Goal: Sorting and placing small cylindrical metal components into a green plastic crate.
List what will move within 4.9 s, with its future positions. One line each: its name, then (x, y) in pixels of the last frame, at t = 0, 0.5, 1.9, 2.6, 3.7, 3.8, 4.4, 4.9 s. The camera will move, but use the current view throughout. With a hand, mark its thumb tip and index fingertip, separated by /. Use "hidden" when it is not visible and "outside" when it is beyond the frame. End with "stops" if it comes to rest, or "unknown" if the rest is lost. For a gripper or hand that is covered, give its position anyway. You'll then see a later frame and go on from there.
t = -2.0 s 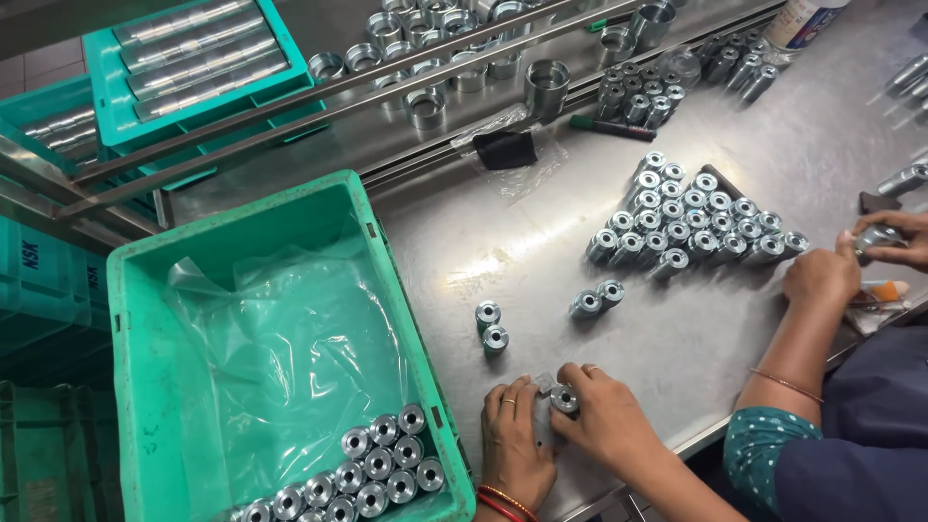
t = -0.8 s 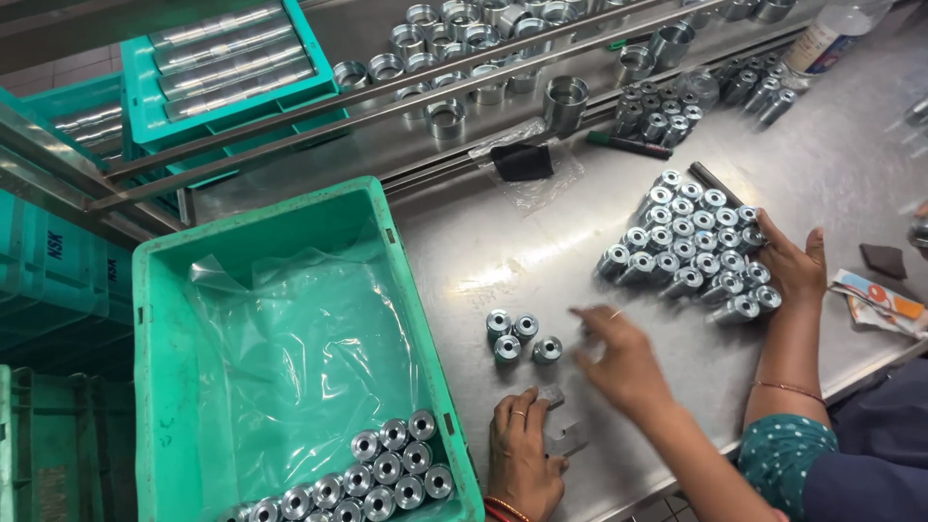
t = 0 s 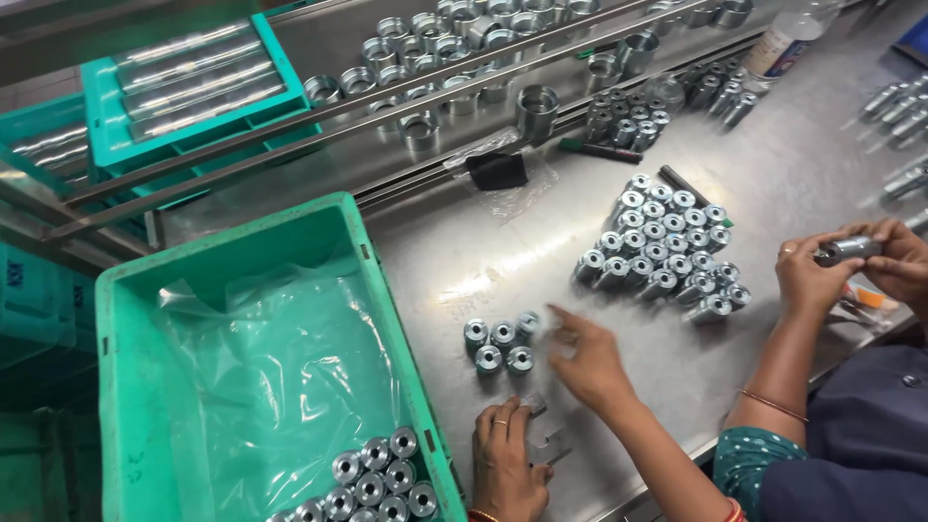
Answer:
small steel cylinder: hidden (730, 292) (516, 317) stops
small steel cylinder: hidden hidden (623, 336) (531, 338) stops
small steel cylinder: hidden hidden (586, 264) (583, 265) (538, 306) stops
small steel cylinder: hidden hidden hidden hidden hidden (680, 296) (554, 415) (471, 272)
right hand: (561, 351)/(563, 307) (686, 282)/(739, 268) (614, 347)/(618, 326) (576, 311)/(556, 275) (635, 319)/(649, 285) (666, 305)/(702, 278) (561, 419)/(568, 391) (626, 306)/(655, 280)

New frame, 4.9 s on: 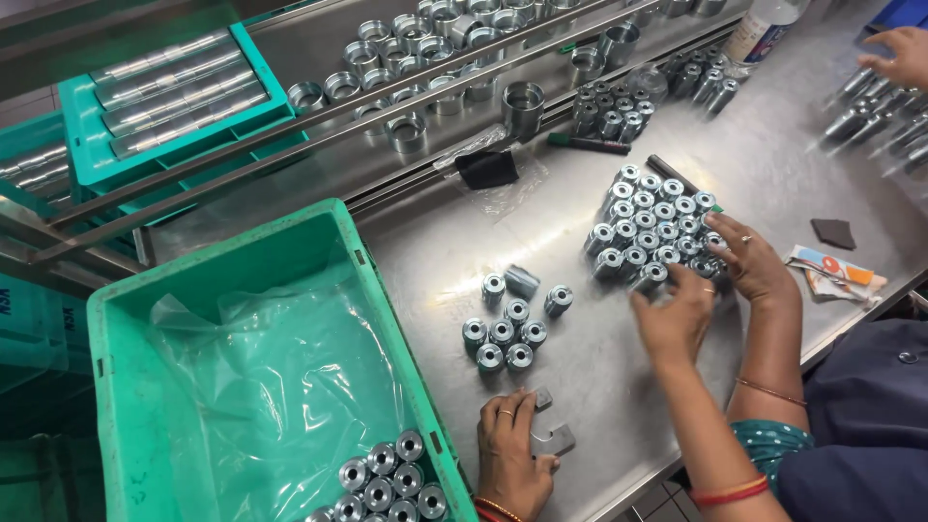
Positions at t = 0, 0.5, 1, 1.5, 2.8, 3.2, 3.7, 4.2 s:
small steel cylinder: (652, 276) (562, 408) (531, 293) (472, 297) stops
small steel cylinder: hidden hidden hidden hidden hidden hidden (556, 384) (567, 318)
left hand: (551, 463)/(530, 395) (551, 461)/(531, 392) (553, 462)/(531, 394) (557, 442)/(527, 396) (543, 467)/(523, 397) (544, 461)/(524, 396) (546, 452)/(524, 389) (547, 441)/(526, 385)
right hand: (623, 297)/(650, 269) (558, 415)/(567, 385) (563, 319)/(546, 276) (574, 179)/(572, 170) (519, 351)/(502, 292) (593, 289)/(582, 245) (558, 389)/(567, 362) (587, 335)/(595, 299)

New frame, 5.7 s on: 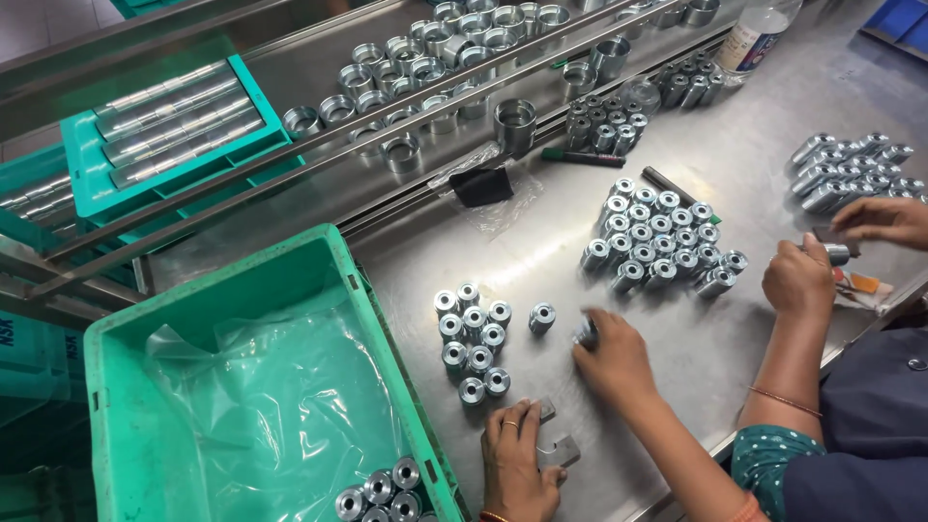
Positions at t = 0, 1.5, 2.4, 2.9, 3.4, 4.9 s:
small steel cylinder: (586, 334) (532, 309) stops
small steel cylinder: hidden (598, 346) (548, 287) stops
small steel cylinder: hidden (630, 275) (568, 409) (561, 312) (561, 312) (550, 311)
small steel cylinder: hidden hidden (622, 269) (622, 269) (640, 277) hidden
left hand: (557, 476)/(534, 404) (560, 474)/(533, 403) (561, 472)/(534, 401) (562, 472)/(534, 402) (563, 473)/(534, 402) (528, 396)/(495, 370)
right hand: (577, 345)/(585, 312) (585, 359)/(597, 331) (572, 414)/(573, 385) (613, 313)/(622, 289) (614, 282)/(654, 268) (544, 323)/(534, 290)

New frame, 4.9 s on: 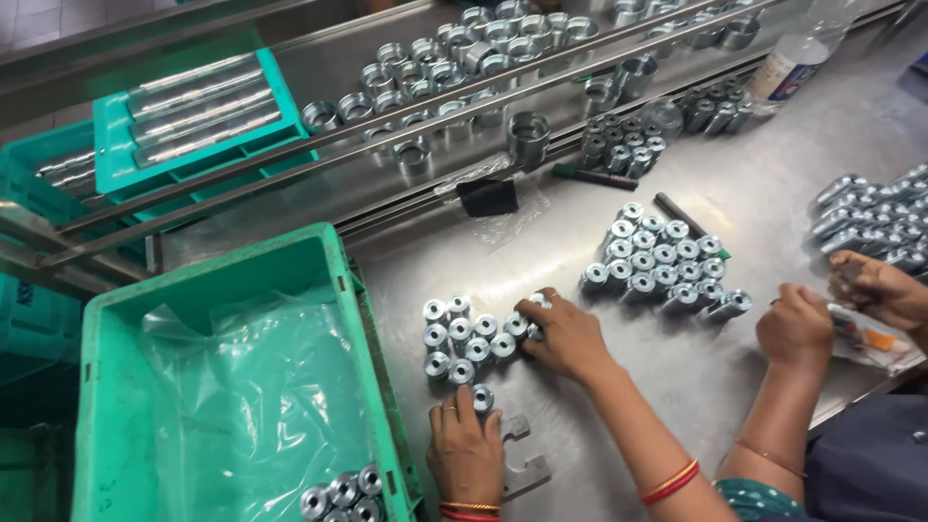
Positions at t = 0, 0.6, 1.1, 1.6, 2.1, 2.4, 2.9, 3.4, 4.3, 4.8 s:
small steel cylinder: (461, 373) (461, 373) (461, 373) (461, 373) (461, 373) (461, 373) (461, 373) (461, 373) (467, 363) (501, 377)
small steel cylinder: (481, 399) (505, 422) (256, 453) (281, 519) hidden hidden hidden hidden hidden hidden
small steel cylinder: (454, 403) (475, 423) hidden hidden hidden hidden hidden hidden hidden hidden
small steel cylinder: (436, 365) (436, 365) (436, 365) (436, 365) (436, 365) (436, 365) (436, 365) (436, 365) (415, 356) (404, 351)
small steel cylinder: (515, 323) (515, 323) (515, 323) (515, 323) (515, 323) (515, 323) (515, 323) (515, 323) (522, 343) (527, 356)
small steel cylinder: (538, 303) (557, 321) (566, 330) (558, 339) (550, 302) (228, 457) hidden hidden hidden hidden
small steel cylinder: (534, 331) (537, 337) (544, 346) (549, 345) (565, 336) (263, 479) hidden hidden hidden hidden
left hand: (499, 415)/(468, 385) (518, 432)/(494, 397) (264, 483)/(262, 440) outside/(291, 506) (261, 511)/(277, 496) (134, 455)/(153, 456) (204, 429)/(215, 484) (249, 494)/(243, 515) (443, 352)/(423, 336) (467, 374)/(421, 346)
right hand: (524, 343)/(518, 309) (527, 363)/(540, 324) (531, 365)/(547, 328) (537, 369)/(545, 333) (528, 321)/(535, 302) (193, 500)/(208, 475) (217, 518)/(214, 511) (326, 431)/(328, 430) (491, 368)/(477, 326) (515, 384)/(500, 356)

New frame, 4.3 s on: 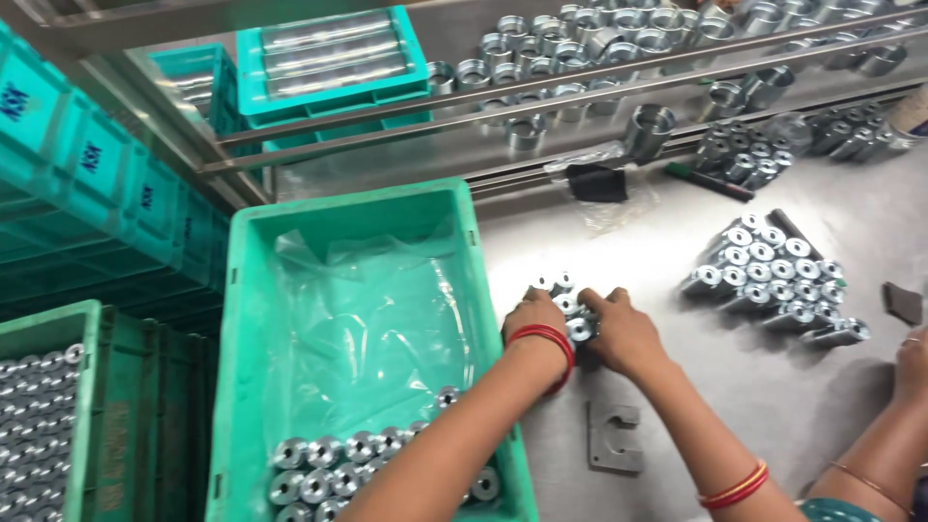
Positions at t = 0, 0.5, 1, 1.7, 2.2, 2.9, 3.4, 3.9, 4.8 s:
small steel cylinder: (579, 329) (612, 348) (609, 351) (654, 355) (433, 372) hidden hidden hidden hidden
small steel cylinder: (521, 317) (512, 311) (500, 315) hidden hidden hidden hidden hidden hidden
small steel cylinder: (580, 325) (580, 325) (580, 325) (580, 325) (580, 325) (580, 325) (580, 325) (567, 323) (275, 402)
small steel cylinder: (632, 324) (639, 332) (638, 338) (641, 304) (390, 339) hidden hidden hidden hidden
left hand: (546, 318)/(527, 300) (571, 341)/(527, 309) (540, 319)/(535, 318) (414, 401)/(424, 377) (352, 370)/(368, 344) (337, 331)/(329, 381) (337, 351)/(322, 337) (347, 385)/(310, 334) (224, 449)/(237, 421)
right hand: (594, 340)/(585, 298) (623, 357)/(610, 329) (628, 361)/(609, 328) (629, 319)/(630, 299) (374, 367)/(381, 334) (357, 369)/(357, 369) (366, 368)/(356, 355) (548, 335)/(576, 316) (290, 398)/(296, 391)

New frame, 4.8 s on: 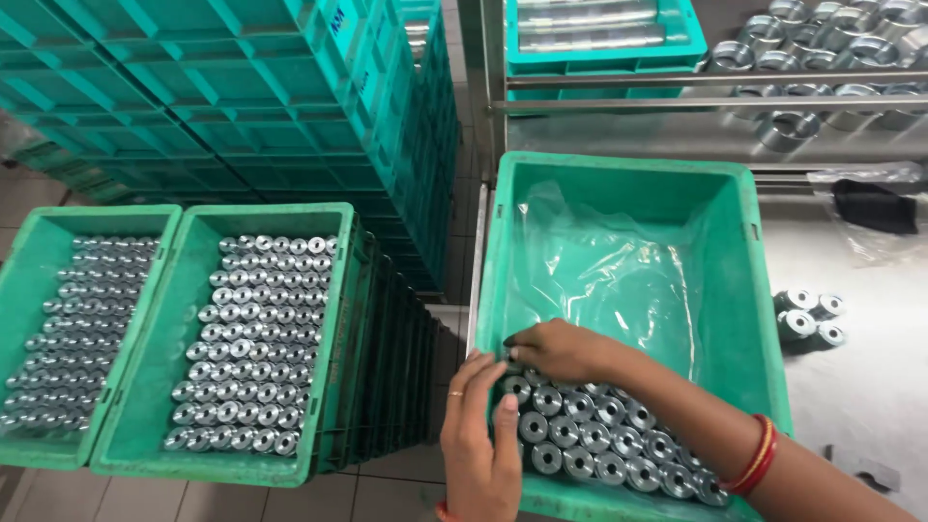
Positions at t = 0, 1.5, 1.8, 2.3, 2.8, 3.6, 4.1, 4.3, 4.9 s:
small steel cylinder: (798, 302) (814, 317) (839, 308) (637, 353) hidden hidden hidden hidden hidden
small steel cylinder: (513, 357) (536, 370) (536, 370) (536, 370) (536, 370) hidden hidden hidden hidden
small steel cylinder: (826, 336) hidden (885, 374) hidden hidden hidden hidden hidden hidden
small steel cylinder: (828, 306) (838, 316) (868, 297) hidden hidden hidden hidden hidden hidden
small steel cylinder: (796, 326) (808, 351) (855, 342) hidden hidden hidden hidden hidden hidden
flat notched metal gauge: (867, 476) (867, 476) (867, 476) (867, 476) (867, 476) (867, 476) (867, 476) (895, 516) outside
left hand: (506, 392)/(506, 367) (619, 412)/(606, 376) (623, 352)/(606, 339) (639, 293)/(652, 329) (665, 317)/(637, 360) (687, 333)/(639, 283) outside outside/(851, 504) outside/(878, 472)
right hand: (518, 356)/(513, 350) (812, 326)/(825, 304) (852, 321)/(832, 293) (655, 368)/(636, 339) (675, 380)/(673, 365) (670, 373)/(641, 350) outside outside outside

